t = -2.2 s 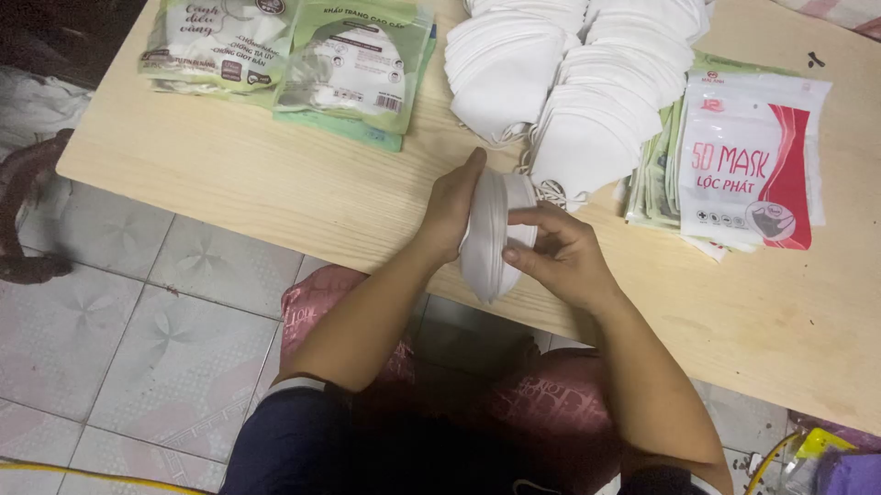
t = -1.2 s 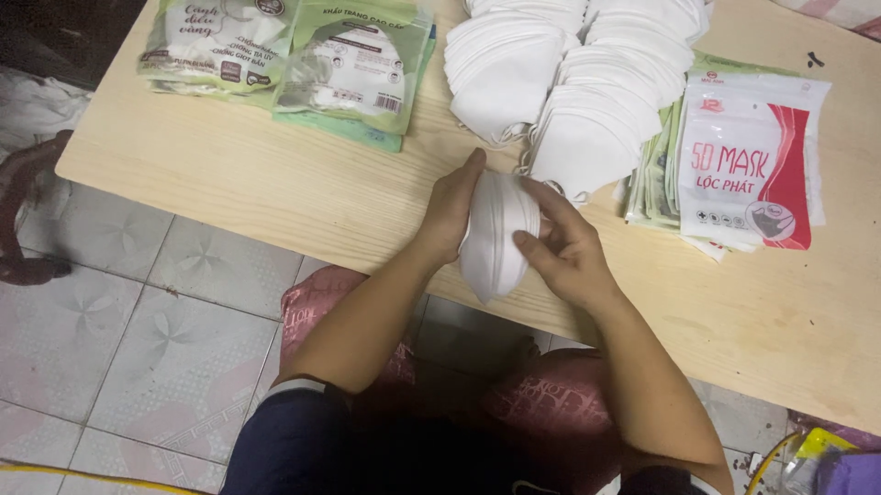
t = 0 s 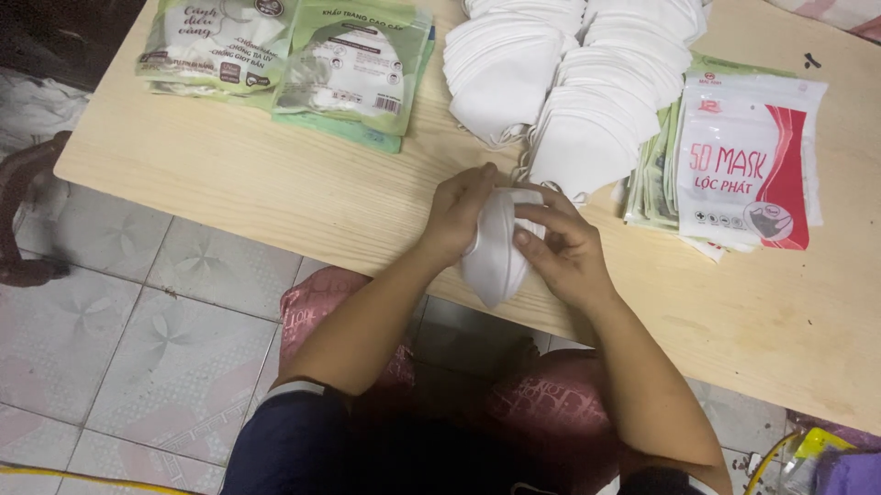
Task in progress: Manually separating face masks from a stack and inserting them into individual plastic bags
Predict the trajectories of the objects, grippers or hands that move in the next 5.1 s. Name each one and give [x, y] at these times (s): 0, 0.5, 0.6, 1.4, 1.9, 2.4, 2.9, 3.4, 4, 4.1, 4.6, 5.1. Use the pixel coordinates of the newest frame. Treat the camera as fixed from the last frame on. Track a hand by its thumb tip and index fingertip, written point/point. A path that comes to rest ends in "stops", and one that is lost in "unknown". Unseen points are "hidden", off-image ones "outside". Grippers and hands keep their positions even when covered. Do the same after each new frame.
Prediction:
bundle of white face masks: [497, 245] [498, 245] [495, 245] [497, 243] [500, 241] [541, 191] [537, 235] [445, 159] [369, 132] [365, 133] [529, 248] [618, 218]
red and white 5D mask bag: [745, 168] [745, 168] [745, 168] [745, 168] [745, 168] [745, 168] [745, 168] [744, 168] [503, 266] [460, 243] [450, 235] [450, 223]
left hand: [491, 165]/[505, 180] [489, 171]/[498, 192] [488, 168]/[501, 191] [483, 166]/[500, 183] [493, 165]/[500, 186] [525, 220]/[508, 178] [527, 253]/[524, 219] [458, 193]/[452, 159] [401, 171]/[391, 145] [407, 168]/[388, 137] [520, 277]/[527, 247] [518, 264]/[528, 220]
right hand: [515, 233]/[511, 209] [520, 234]/[538, 177] [513, 230]/[510, 201] [516, 232]/[511, 209] [531, 229]/[547, 167] [572, 209]/[604, 175] [562, 252]/[565, 215] [698, 233]/[702, 224] [483, 214]/[484, 177] [455, 188]/[465, 147] [534, 270]/[531, 239] [619, 230]/[642, 199]

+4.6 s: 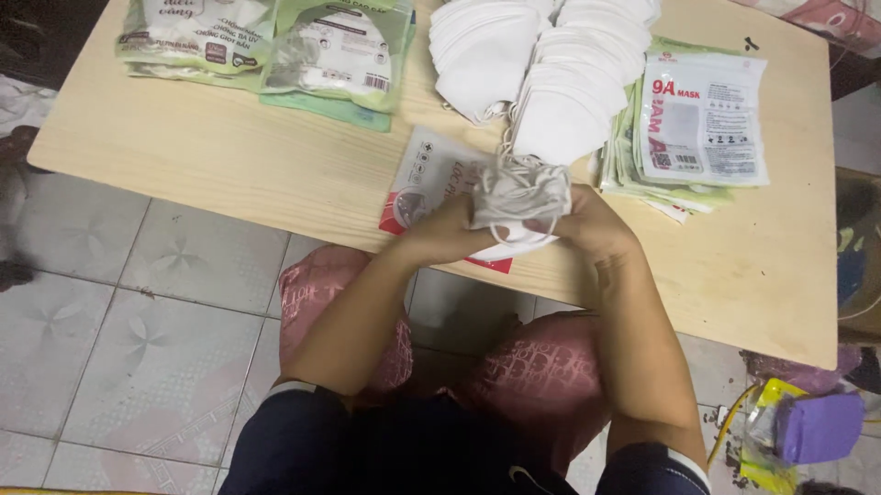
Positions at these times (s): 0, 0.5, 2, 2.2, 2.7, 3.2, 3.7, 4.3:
bundle of white face masks: [520, 206] [599, 174] [533, 206] [516, 216] [520, 231] [556, 211] [523, 220] [514, 227]
red and white 5D mask bag: [447, 197] [442, 191] [435, 207] [425, 195] [438, 220] [439, 211] [447, 221] [447, 216]
left hand: [516, 229]/[519, 205] [509, 227]/[516, 183] [491, 197]/[492, 165] [479, 191]/[480, 150] [495, 202]/[498, 160] [485, 196]/[482, 155] [509, 222]/[496, 169] [483, 222]/[488, 174]
right hand: [525, 229]/[521, 200] [601, 185]/[620, 155] [532, 224]/[536, 204] [514, 235]/[514, 212] [506, 243]/[505, 219] [563, 211]/[568, 185] [516, 237]/[513, 205] [513, 234]/[512, 206]

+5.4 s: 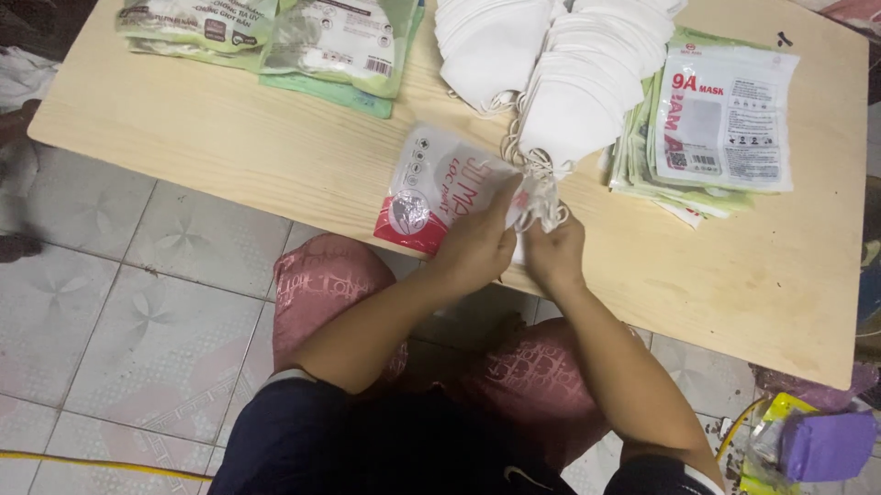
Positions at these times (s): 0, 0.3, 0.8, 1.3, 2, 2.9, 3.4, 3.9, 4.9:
bundle of white face masks: [531, 213] [516, 233] [521, 227] hidden hidden hidden hidden hidden hidden
red and white 5D mask bag: [449, 197] [438, 196] [452, 204] [468, 206] [469, 215] [517, 234] [545, 212] [562, 208] [215, 8]
left hand: [510, 233]/[521, 177] [498, 218]/[502, 161] [513, 235]/[524, 178] [525, 238]/[540, 179] [540, 255]/[560, 212] [491, 185]/[490, 200] [526, 215]/[504, 162] [503, 189]/[495, 209] [218, 83]/[204, 68]
right hand: [529, 214]/[526, 209] [509, 248]/[502, 231] [508, 261]/[499, 248] [502, 252]/[509, 236] [504, 252]/[507, 237] [590, 190]/[565, 190] [588, 185]/[587, 177] [613, 177]/[610, 167] [604, 179]/[586, 164]

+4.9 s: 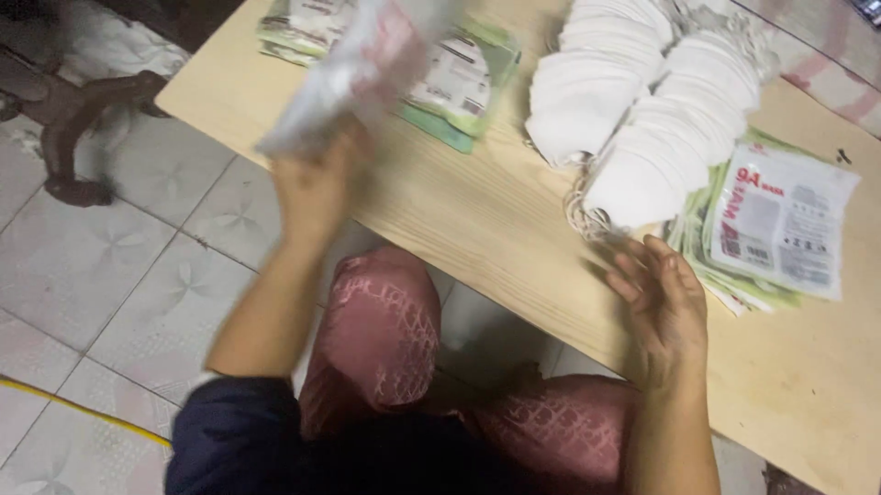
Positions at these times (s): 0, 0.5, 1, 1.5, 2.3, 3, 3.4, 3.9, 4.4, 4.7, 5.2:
red and white 5D mask bag: [365, 62] outside [347, 9] [361, 19] stops
small stack of white face masks: hidden hidden hidden hidden [665, 210] [665, 210] [658, 195] [626, 221] [601, 226] [604, 217] [603, 219]
white folded face mask: hidden hidden hidden hidden hidden hidden hidden [664, 182] [664, 182] [654, 184] [642, 187]
left hand: [345, 119]/[335, 105] [317, 13]/outside [322, 67]/[349, 17] [402, 33]/outside [511, 162]/[508, 115] [624, 212]/[633, 189] [599, 202]/[587, 193] [580, 203]/[593, 197] [563, 199]/[570, 196] [559, 188]/[568, 187] [560, 188]/[569, 189]
right hand: [668, 260]/[651, 242] [600, 262]/[594, 243] [591, 267]/[586, 248] [592, 258]/[590, 233] [586, 280]/[588, 259] [635, 215]/[674, 180] [633, 211]/[653, 194] [598, 228]/[609, 212] [643, 199]/[674, 170] [653, 196]/[663, 189] [633, 198]/[657, 176]

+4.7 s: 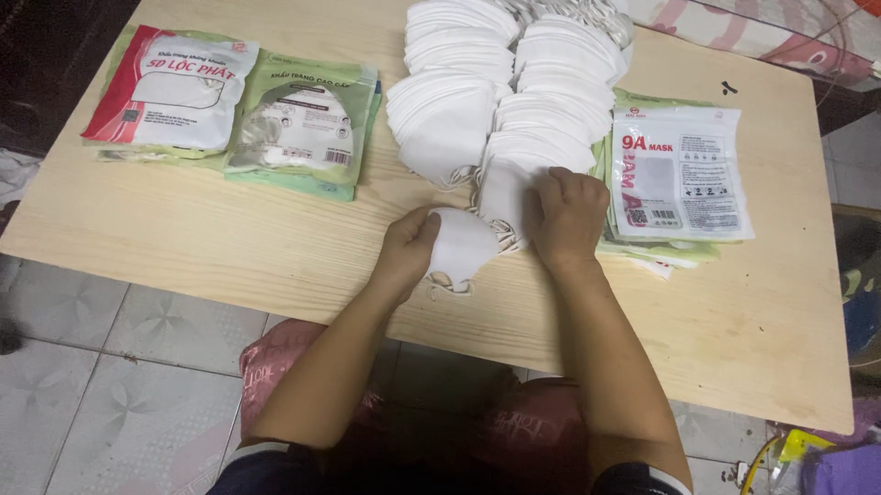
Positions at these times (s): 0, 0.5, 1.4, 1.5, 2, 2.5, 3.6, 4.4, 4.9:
small stack of white face masks: [458, 245] [457, 247] [438, 237] [433, 246] [455, 270] [465, 265] [458, 262] stops
white folded face mask: [513, 190] [509, 192] [505, 249] [481, 258] [462, 266] hidden hidden hidden hidden
white folded face mask: hidden hidden hidden hidden [518, 188] [511, 190] [477, 256] hidden hidden
left hand: [434, 212]/[447, 207] [434, 212]/[448, 208] [422, 206]/[438, 200] [432, 213]/[449, 210] [451, 222]/[466, 221] [449, 222]/[463, 221] [439, 211]/[454, 208] [446, 225]/[457, 218] [439, 219]/[451, 211]
right hand: [536, 192]/[541, 184] [521, 197]/[537, 170] [531, 216]/[536, 210] [491, 231]/[498, 226] [468, 240]/[477, 240] [515, 205]/[543, 161] [489, 226]/[490, 225] [522, 199]/[543, 169] [568, 176]/[565, 173]

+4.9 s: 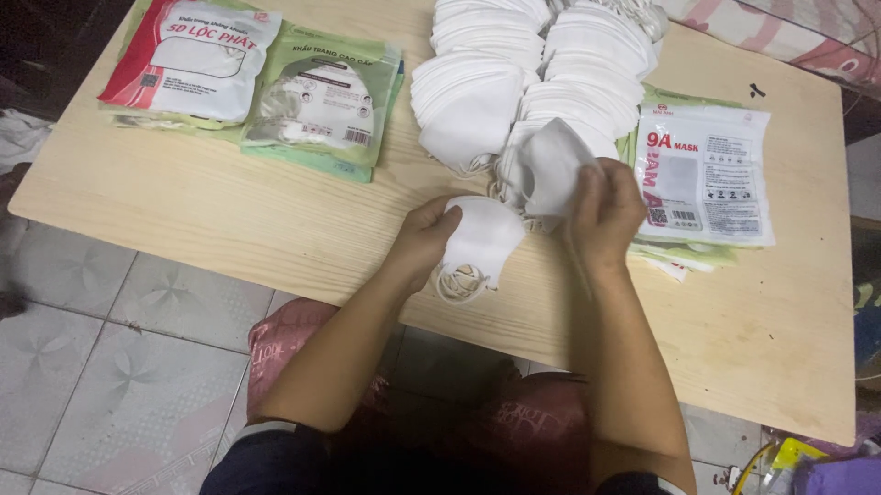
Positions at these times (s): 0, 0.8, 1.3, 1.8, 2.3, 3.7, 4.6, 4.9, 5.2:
white folded face mask: [551, 168] [488, 243] hidden hidden hidden hidden hidden hidden hidden
white folded face mask: hidden [546, 171] [539, 174] [543, 199] [507, 233] hidden hidden hidden hidden
white folded face mask: hidden hidden hidden hidden [543, 162] [543, 162] [537, 166] [555, 165] [572, 173]
right hand: [596, 168]/[593, 163] [494, 214]/[496, 214] [546, 193]/[575, 164] [573, 188]/[580, 178] [526, 209]/[532, 203] [544, 186]/[574, 151] [545, 188]/[562, 168] [570, 171]/[578, 162] [605, 165]/[608, 158]

